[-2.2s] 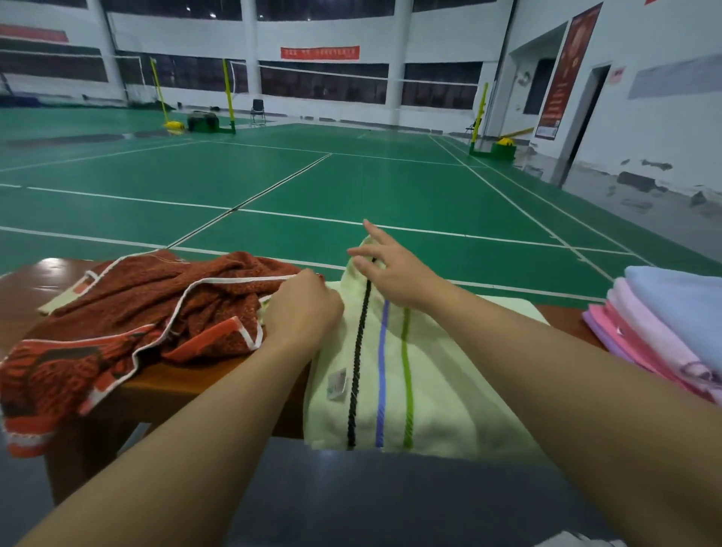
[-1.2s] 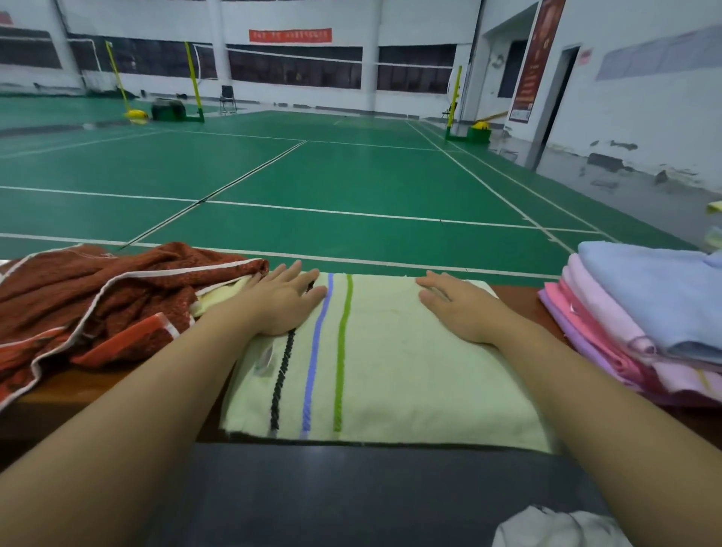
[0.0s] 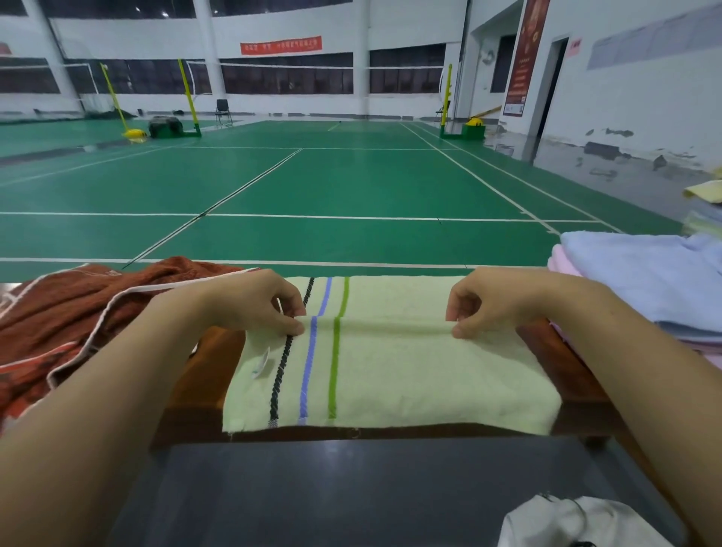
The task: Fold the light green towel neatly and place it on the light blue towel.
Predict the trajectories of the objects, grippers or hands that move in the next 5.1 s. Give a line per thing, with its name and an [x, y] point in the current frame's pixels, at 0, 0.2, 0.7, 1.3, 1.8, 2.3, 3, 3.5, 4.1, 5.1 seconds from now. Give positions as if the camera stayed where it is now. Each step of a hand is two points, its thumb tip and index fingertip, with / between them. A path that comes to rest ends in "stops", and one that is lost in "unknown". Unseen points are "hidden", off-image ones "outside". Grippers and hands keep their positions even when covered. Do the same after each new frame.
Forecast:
light green striped towel: [390, 347] [389, 347] [386, 331] [381, 285] [386, 304] [397, 325] [407, 363] [408, 360] [397, 278] [395, 348]
left hand: [308, 326]/[307, 324] [309, 320]/[307, 320] [300, 289]/[299, 284] [301, 244]/[303, 245] [298, 320]/[300, 312] [370, 335]/[365, 337] [358, 328]/[356, 305] [359, 332]/[353, 315] [350, 214]/[356, 215] [366, 315]/[363, 320]
right hand: [451, 333]/[451, 323] [456, 327]/[452, 322] [448, 304]/[445, 297] [451, 253]/[465, 250] [463, 325]/[473, 314] [424, 313]/[412, 311] [414, 333]/[409, 298] [415, 336]/[424, 324] [428, 227]/[419, 223] [402, 302]/[403, 312]

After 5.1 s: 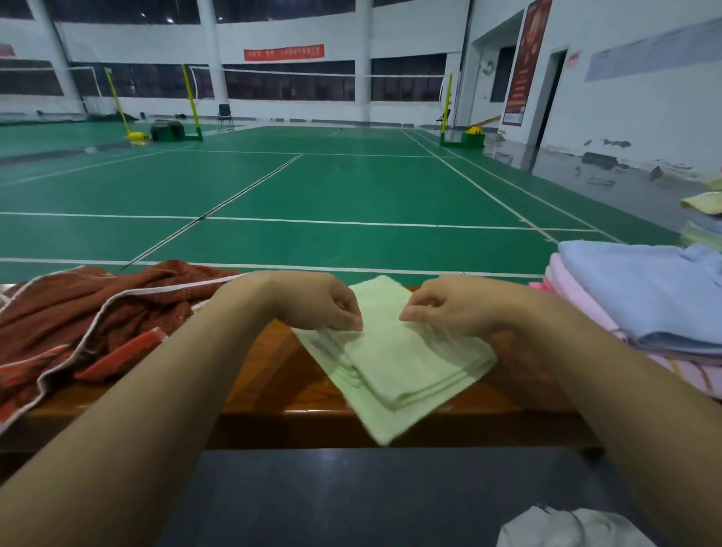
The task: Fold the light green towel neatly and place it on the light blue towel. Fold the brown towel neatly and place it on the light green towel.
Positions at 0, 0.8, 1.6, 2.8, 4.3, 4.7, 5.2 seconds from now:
light green striped towel: [393, 355] [448, 316] outside hidden outside stops
brown towel with white trim: [96, 327] [96, 327] [96, 327] [33, 327] [158, 184] [325, 171] [284, 336]
left hand: [363, 322]/[361, 327] [394, 258]/[371, 265] [653, 240]/[607, 233] [112, 322]/[76, 336] [69, 26]/[92, 84] [252, 103]/[251, 135] [174, 389]/[165, 375]
right hand: [400, 309]/[401, 319] [452, 263]/[460, 258] [650, 238]/[639, 228] [159, 303]/[163, 284] [288, 146]/[334, 172] [419, 150]/[476, 180] [398, 349]/[467, 371]

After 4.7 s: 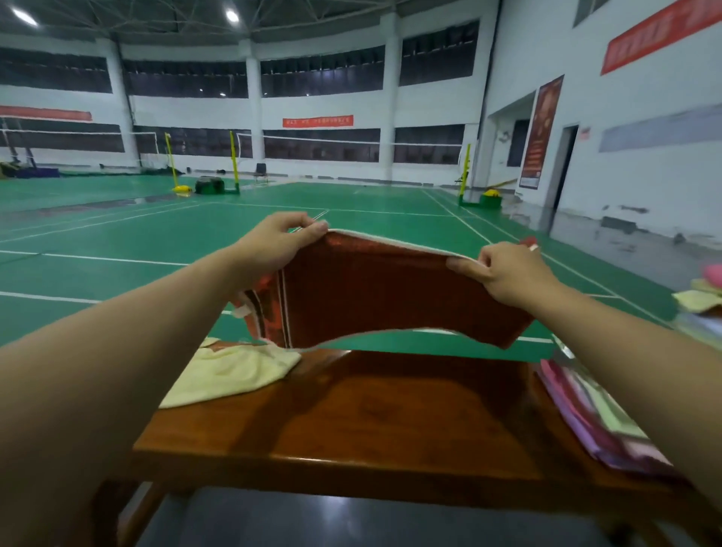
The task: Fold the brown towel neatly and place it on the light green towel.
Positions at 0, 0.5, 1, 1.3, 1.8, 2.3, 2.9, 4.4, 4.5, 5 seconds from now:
brown towel with white trim: [384, 288] [351, 399] [342, 428] [327, 423] [354, 419] [410, 423] [361, 429] [400, 426] [399, 428] [390, 434]
left hand: [328, 226]/[324, 245] [259, 439]/[240, 425] [405, 390]/[388, 382] [443, 402]/[413, 376] [518, 420]/[494, 385] [468, 351]/[470, 361] [305, 379]/[288, 397] [319, 375]/[312, 387] [316, 378]/[310, 386] [324, 375]/[316, 398]
right hand: [446, 259]/[491, 279] [429, 418]/[485, 440] [458, 391]/[486, 385] [499, 363]/[504, 385] [597, 307]/[546, 312] [573, 285]/[535, 294] [318, 369]/[319, 411] [378, 383]/[388, 361] [382, 381]/[390, 355] [380, 335]/[383, 339]

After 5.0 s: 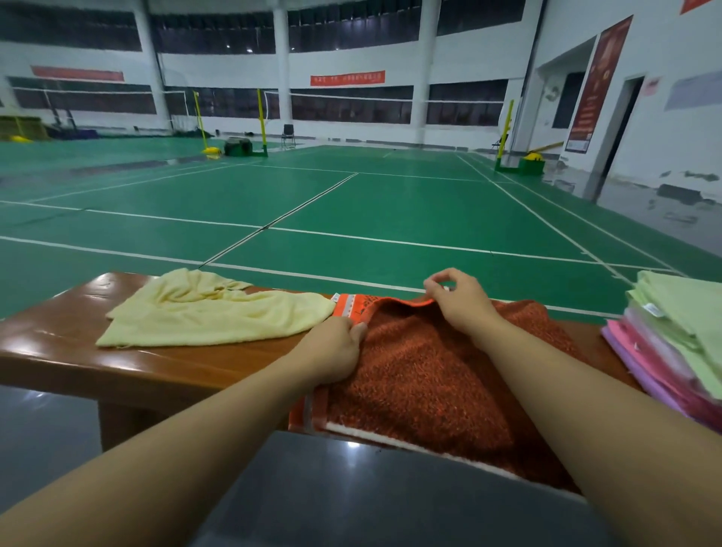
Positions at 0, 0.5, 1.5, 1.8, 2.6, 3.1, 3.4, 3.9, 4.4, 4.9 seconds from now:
brown towel with white trim: [434, 386] [404, 383] [456, 376] [446, 373] [444, 369] [459, 282] [463, 276] [458, 356] [471, 363] [486, 397]
left hand: [364, 321]/[354, 345] [323, 320]/[303, 336] [420, 331]/[415, 309] [391, 330]/[391, 320] [377, 328]/[371, 323] [377, 240]/[373, 238] [384, 257]/[378, 251] [428, 332]/[423, 331] [419, 358]/[413, 340] [436, 355]/[423, 335]
right hand: [423, 284]/[426, 289] [342, 251]/[340, 264] [475, 336]/[467, 322] [500, 342]/[492, 326] [521, 330]/[529, 332] [551, 257]/[550, 259] [563, 270]/[561, 270] [515, 291]/[509, 299] [470, 356]/[449, 338] [486, 352]/[473, 336]

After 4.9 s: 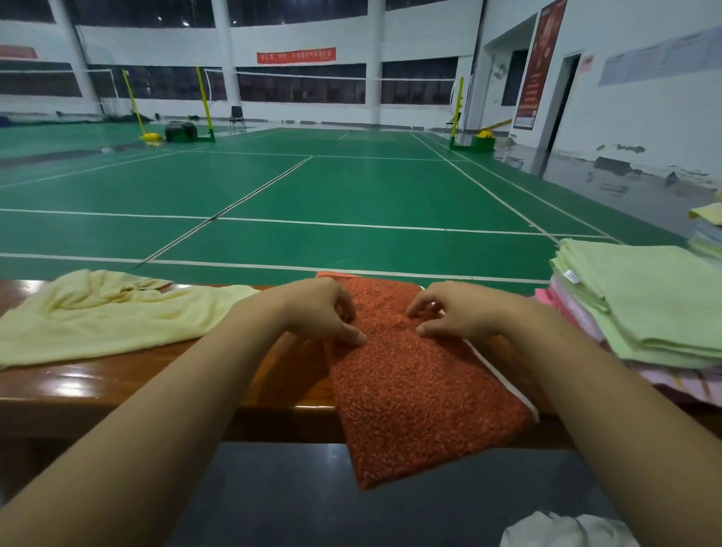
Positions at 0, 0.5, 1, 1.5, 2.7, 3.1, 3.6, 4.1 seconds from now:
brown towel with white trim: [415, 378] [410, 378] [410, 378] [406, 353] [404, 352] [406, 344] [402, 328] [402, 306]
left hand: [365, 340]/[355, 321] [360, 359]/[362, 319] [363, 361]/[361, 321] [355, 318]/[351, 307] [396, 339]/[394, 348] [360, 295]/[328, 315] [372, 288]/[352, 312] [349, 268]/[330, 260]
right hand: [416, 332]/[405, 317] [420, 362]/[406, 314] [424, 366]/[411, 316] [424, 324]/[435, 312] [400, 306]/[388, 307] [423, 290]/[446, 311] [419, 294]/[445, 310] [427, 258]/[448, 263]

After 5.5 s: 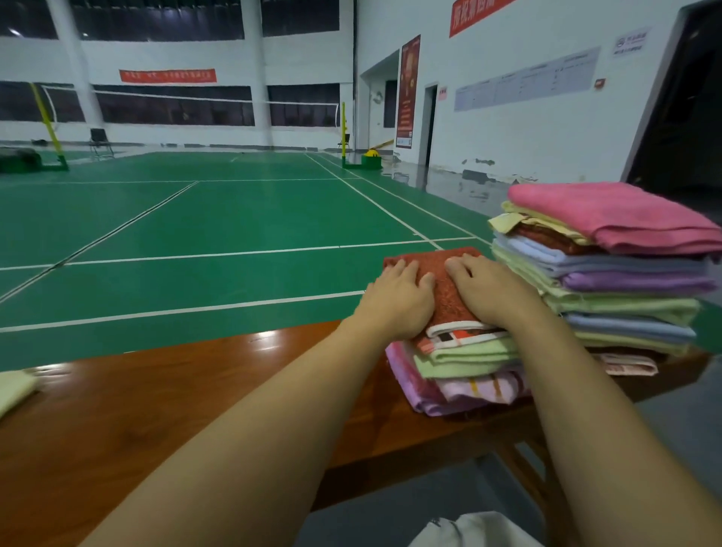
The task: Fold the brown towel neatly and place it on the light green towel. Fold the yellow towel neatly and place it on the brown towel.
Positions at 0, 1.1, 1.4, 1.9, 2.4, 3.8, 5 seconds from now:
brown towel with white trim: [446, 295] [80, 336] stops
yellow towel: [14, 389] [14, 389] outside [109, 407] [95, 462] [34, 443] [179, 433]
left hand: [429, 272]/[414, 260] [87, 356]/[72, 327] outside [196, 429]/[208, 375] [150, 372]/[147, 356] [156, 364]/[158, 355] [32, 378]/outside
right hand: [447, 262]/[446, 266] [125, 322]/[142, 298] [67, 365]/[90, 343] [155, 328]/[165, 317] [218, 377]/[214, 372] [206, 357]/[219, 343] [258, 361]/[271, 332]

